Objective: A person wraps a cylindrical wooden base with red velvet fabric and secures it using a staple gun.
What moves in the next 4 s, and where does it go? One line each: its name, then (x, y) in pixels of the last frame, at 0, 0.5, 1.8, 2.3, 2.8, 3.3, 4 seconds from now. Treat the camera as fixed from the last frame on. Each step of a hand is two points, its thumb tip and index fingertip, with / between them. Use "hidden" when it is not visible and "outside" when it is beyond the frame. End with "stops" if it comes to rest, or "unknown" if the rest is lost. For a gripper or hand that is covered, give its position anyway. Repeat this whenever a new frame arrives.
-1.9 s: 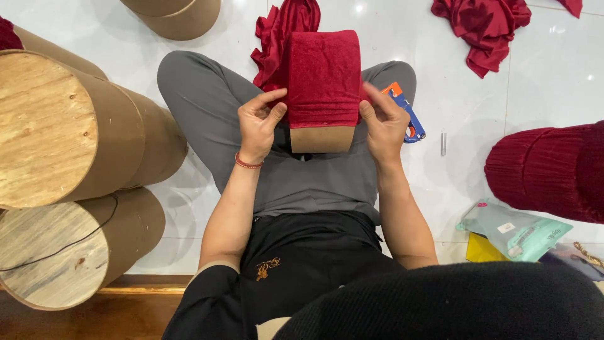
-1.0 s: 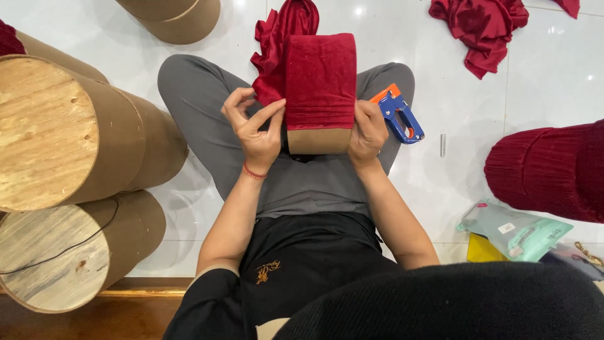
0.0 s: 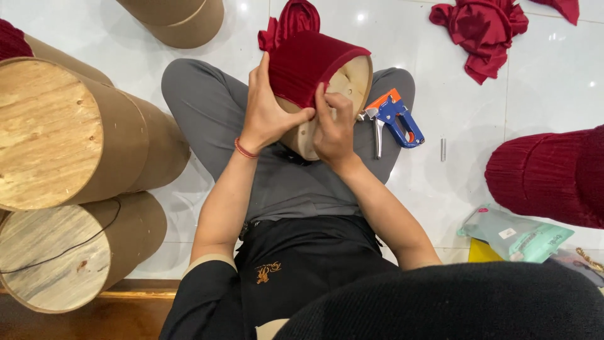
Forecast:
cylindrical wooden base: (319, 96) (318, 104) (320, 108) stops
blue and orange staple gun: (394, 120) (394, 120) (394, 141) (333, 131) (331, 137) (331, 133) (375, 144)
left hand: (311, 112)/(267, 52) (326, 104)/(273, 54) (310, 116)/(273, 55) (312, 121)/(279, 59) (313, 122)/(277, 61) (311, 123)/(280, 61) (307, 122)/(278, 58)
right hand: (315, 110)/(318, 87) (314, 117)/(311, 102) (398, 170)/(394, 176) (337, 154)/(330, 136) (330, 158)/(333, 147) (326, 151)/(339, 149) (363, 164)/(372, 144)

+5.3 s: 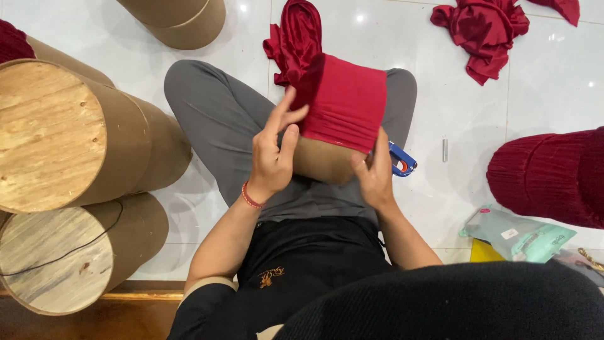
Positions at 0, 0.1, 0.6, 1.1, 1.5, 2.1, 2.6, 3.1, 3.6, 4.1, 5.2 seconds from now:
cylindrical wooden base: (338, 125) (338, 124) (317, 127) (328, 111) (338, 111) (341, 111) (344, 112) (346, 110) (340, 111) (336, 109) (326, 90)
red velvet fabric: (340, 99) (340, 102) (323, 94) (342, 80) (356, 76) (356, 74) (361, 78) (359, 75) (358, 76) (339, 66) (327, 80)
blue and orange staple gun: (401, 161) (401, 161) (401, 161) (391, 155) (428, 167) (425, 104) (425, 112) (421, 112) (446, 104) (400, 139) (372, 152)
left hand: (294, 128)/(293, 90) (304, 127)/(306, 99) (339, 145)/(322, 113) (363, 114)/(351, 99) (381, 112)/(374, 96) (380, 113)/(377, 95) (386, 122)/(390, 102) (388, 125)/(393, 102) (380, 114)/(386, 92) (420, 88)/(408, 58) (322, 138)/(280, 58)
right hand: (349, 154)/(367, 118) (354, 152)/(370, 117) (373, 147)/(363, 102) (354, 183)/(385, 149) (432, 185)/(437, 174) (425, 116)/(445, 118) (424, 140)/(445, 129) (427, 131)/(443, 126) (447, 118)/(459, 135) (390, 145)/(400, 154) (355, 117)/(355, 89)

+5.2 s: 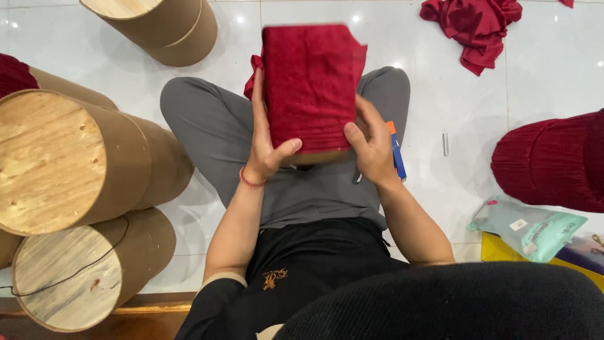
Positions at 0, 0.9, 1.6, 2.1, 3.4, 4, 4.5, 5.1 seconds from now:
cylindrical wooden base: (310, 96) (314, 105) (318, 104) stops
left hand: (310, 144)/(262, 70) (282, 97)/(278, 84) (283, 116)/(278, 94) (278, 115)/(278, 104) (287, 108)/(284, 96) (288, 110)/(285, 104) (285, 111)/(282, 96) (287, 109)/(283, 91)
right hand: (341, 121)/(339, 92) (346, 109)/(347, 113) (353, 114)/(356, 99) (345, 112)/(349, 102) (356, 104)/(353, 102) (353, 105)/(354, 99) (354, 107)/(358, 93) (352, 110)/(354, 102)

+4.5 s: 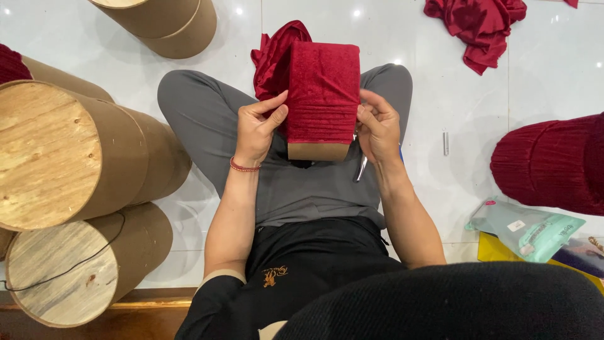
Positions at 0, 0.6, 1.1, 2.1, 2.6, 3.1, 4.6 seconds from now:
cylindrical wooden base: (323, 104) (321, 104) (314, 105) (323, 99) (328, 92) stops
red velvet fabric: (321, 90) (320, 90) (312, 92) (312, 67) (320, 58) stops
blue and orange staple gun: (389, 157) (389, 157) (389, 157) (389, 157) (389, 157) (379, 146) (372, 128)
left hand: (286, 109)/(284, 94) (288, 106)/(285, 88) (278, 104)/(278, 100) (335, 100)/(278, 54) (334, 88)/(288, 39) (323, 95)/(285, 36) (322, 97)/(289, 36)
right hand: (356, 106)/(360, 92) (354, 109)/(356, 101) (345, 112)/(343, 105) (321, 124)/(321, 101) (328, 133)/(326, 102) (362, 167)/(389, 167) (364, 151)/(354, 133)

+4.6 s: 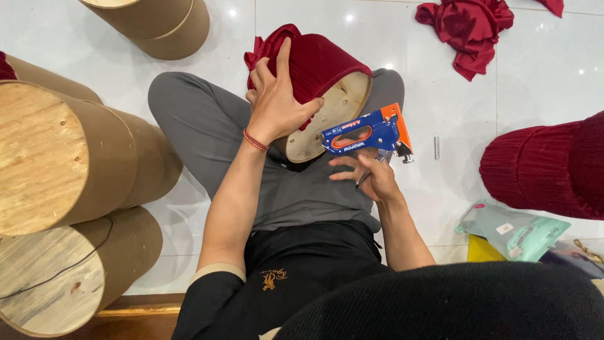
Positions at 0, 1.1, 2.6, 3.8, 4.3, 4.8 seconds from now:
cylindrical wooden base: (321, 98) (320, 100) (323, 103) (326, 127) (320, 121) (315, 116)
red velvet fabric: (314, 64) (314, 66) (321, 71) (330, 109) (327, 105) (322, 102)
blue and orange staple gun: (370, 135) (381, 119) (344, 124) (352, 178) stops
left hand: (320, 102)/(287, 41) (320, 102)/(288, 43) (315, 117)/(306, 45) (300, 120)/(302, 99) (317, 127)/(317, 123) (331, 141)/(287, 50)
right hand: (361, 157)/(350, 139) (373, 156)/(372, 121) (333, 132)/(341, 138) (354, 157)/(368, 121) (339, 152)/(368, 98) (349, 155)/(359, 93)

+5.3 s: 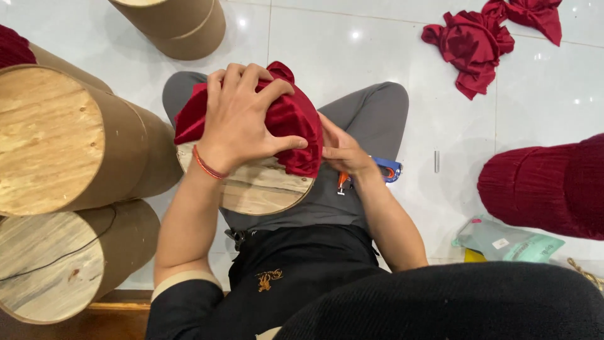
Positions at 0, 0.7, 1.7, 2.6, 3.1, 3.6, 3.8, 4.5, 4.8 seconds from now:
cylindrical wooden base: (253, 151) (270, 148) (276, 151) (274, 150) (271, 150) (283, 158) (275, 159) (318, 90) (314, 100)
red velvet fabric: (274, 118) (270, 116) (267, 120) (271, 118) (270, 118) (286, 138) (275, 148) (315, 87) (311, 97)
blue and orange staple gun: (372, 173) (375, 169) (369, 158) (388, 146) (360, 165) (388, 161) stops
left hand: (305, 144)/(288, 94) (323, 147)/(311, 89) (333, 153)/(319, 105) (327, 143)/(311, 97) (325, 155)/(314, 110) (288, 145)/(236, 80) (252, 171)/(192, 124) (269, 82)/(286, 64) (293, 123)/(248, 68)
right hand: (319, 154)/(303, 111) (382, 192)/(385, 167) (382, 171)/(390, 152) (405, 169)/(406, 146) (362, 158)/(366, 147) (340, 142)/(323, 127) (338, 154)/(326, 139) (342, 122)/(352, 117) (354, 117)/(354, 121)

